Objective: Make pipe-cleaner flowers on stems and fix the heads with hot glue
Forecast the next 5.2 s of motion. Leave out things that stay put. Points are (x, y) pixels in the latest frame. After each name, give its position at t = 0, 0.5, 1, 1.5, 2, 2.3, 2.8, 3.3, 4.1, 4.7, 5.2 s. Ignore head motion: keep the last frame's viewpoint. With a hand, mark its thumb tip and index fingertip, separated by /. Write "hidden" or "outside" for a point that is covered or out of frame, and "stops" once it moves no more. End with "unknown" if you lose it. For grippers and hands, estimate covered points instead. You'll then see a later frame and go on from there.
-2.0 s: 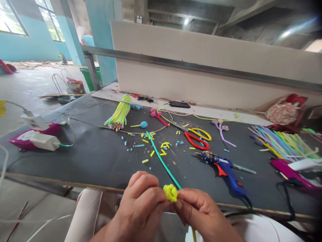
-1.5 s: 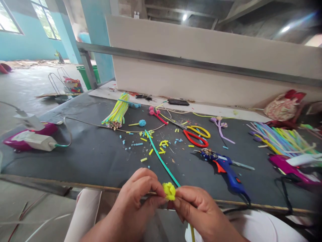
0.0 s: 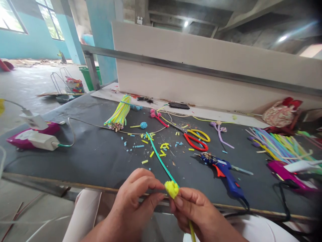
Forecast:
yellow pipe-cleaner flower: (172, 190) (173, 190) (172, 190) (171, 188) (170, 195) (173, 192) (175, 196) (169, 190) (171, 191) (175, 190) (170, 196)
left hand: (159, 190)/(164, 191) (163, 188)/(169, 194) (158, 193)/(171, 200) (160, 188)/(168, 189) (163, 192)/(164, 200) (161, 195)/(161, 185) (180, 209)/(182, 196) (173, 203)/(174, 197) (175, 200)/(179, 199) (166, 198)/(169, 174) (171, 198)/(173, 194)
right hand: (174, 196)/(172, 212) (175, 198)/(174, 214) (175, 197)/(174, 215) (174, 195)/(173, 211) (175, 203)/(172, 222) (174, 201)/(172, 218) (172, 205)/(168, 205) (177, 196)/(172, 216) (173, 199)/(179, 226) (180, 194)/(172, 212) (174, 204)/(176, 228)

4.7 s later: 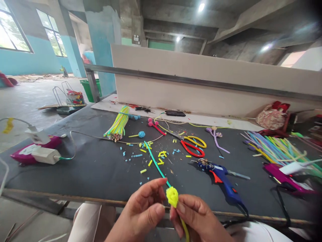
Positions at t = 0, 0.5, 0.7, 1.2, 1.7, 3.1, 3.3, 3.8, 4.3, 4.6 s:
yellow pipe-cleaner flower: (172, 197) (167, 203) (168, 202) (169, 204) (175, 204) (170, 210) (169, 213) (170, 213) (170, 214) (167, 206)
left hand: (163, 205)/(166, 182) (168, 205)/(170, 201) (162, 201)/(168, 191) (169, 210)/(170, 199) (174, 223)/(175, 194) (163, 224)/(175, 224) (163, 221)/(163, 216) (163, 216)/(164, 222) (158, 221)/(164, 232) (164, 204)/(157, 210)
right hand: (176, 201)/(170, 220) (171, 211)/(175, 237) (172, 208)/(172, 233) (170, 218)/(169, 232) (173, 214)/(172, 229) (185, 211)/(172, 217) (182, 210)/(174, 220) (179, 213)/(174, 223) (184, 213)/(175, 218) (185, 194)/(183, 203)

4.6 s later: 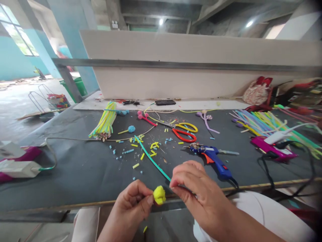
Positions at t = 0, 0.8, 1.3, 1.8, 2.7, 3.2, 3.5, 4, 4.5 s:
yellow pipe-cleaner flower: (159, 196) (159, 196) (168, 135) (171, 140) (175, 137) stops
left hand: (155, 195)/(150, 202) (155, 200)/(152, 200) (165, 140)/(163, 139) (167, 135)/(164, 140) (173, 142)/(167, 143) (173, 142)/(167, 147) (173, 140)/(167, 145) stops
right hand: (174, 181)/(173, 191) (165, 206)/(159, 193) (181, 135)/(178, 124) (174, 146)/(168, 131) (185, 143)/(185, 142) (185, 139)/(185, 140) (187, 140)/(186, 140) (183, 141)/(181, 141) (185, 139)/(183, 139)

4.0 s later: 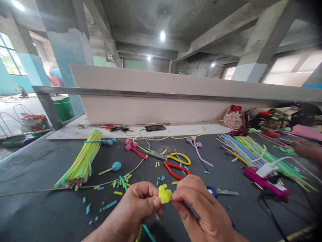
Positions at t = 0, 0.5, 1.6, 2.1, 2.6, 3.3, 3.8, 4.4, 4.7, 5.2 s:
yellow pipe-cleaner flower: (165, 194) (165, 193) (165, 196) (165, 196) (162, 187) (162, 186) (162, 186) (161, 196) (165, 203) (180, 198)
left hand: (163, 198)/(156, 204) (163, 195)/(158, 202) (164, 200)/(155, 204) (166, 200)/(157, 203) (164, 194)/(157, 197) (160, 193)/(157, 198) (157, 192)/(156, 201) (160, 198)/(155, 204) (163, 207)/(163, 205) (169, 207)/(176, 212)
right hand: (176, 198)/(174, 202) (178, 196)/(176, 200) (176, 198)/(177, 209) (175, 195)/(178, 207) (172, 190)/(174, 195) (169, 189)/(172, 196) (167, 189)/(168, 194) (174, 186)/(170, 180) (162, 219)/(157, 198) (177, 222)/(169, 203)

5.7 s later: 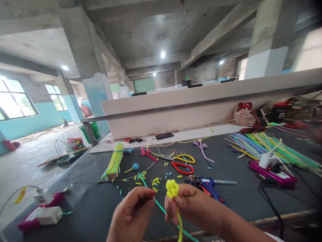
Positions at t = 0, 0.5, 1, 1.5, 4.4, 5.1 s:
yellow pipe-cleaner flower: (172, 189) (152, 217) (153, 212) (151, 209) (148, 205) (151, 208)
blue hot glue gun: (208, 186) (208, 186) (208, 186) (208, 186) (185, 210) (195, 191)
left hand: (154, 201)/(154, 197) (153, 224)/(151, 207) (157, 220)/(152, 210) (152, 220)/(150, 221) (149, 208)/(149, 219) (151, 209)/(151, 223)
right hand: (177, 200)/(174, 216) (158, 217)/(158, 235) (157, 212)/(165, 231) (154, 210)/(155, 231) (182, 232)/(179, 231) (190, 204)/(190, 210)

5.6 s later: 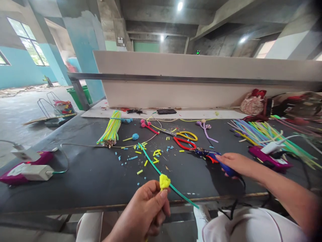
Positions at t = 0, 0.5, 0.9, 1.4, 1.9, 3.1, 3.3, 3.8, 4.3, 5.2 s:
yellow pipe-cleaner flower: (165, 182) (171, 189) (173, 190) (175, 192) (172, 189) (185, 176) (183, 181) (179, 197) (176, 203) (178, 207)
left hand: (170, 188)/(168, 198) (176, 195)/(171, 209) (175, 195)/(171, 215) (175, 196)/(171, 221) (172, 191)/(172, 210) (167, 187)/(171, 193) (171, 187)/(174, 194) (171, 198)/(171, 203) (170, 204)/(170, 210) (161, 204)/(165, 207)
right hand: (214, 154)/(220, 163) (171, 199)/(167, 180) (172, 197)/(169, 188) (171, 199)/(170, 189) (175, 199)/(169, 184) (184, 186)/(177, 183) (182, 190)/(178, 197) (180, 198)/(177, 208) (180, 204)/(175, 213) (180, 205)/(181, 219)

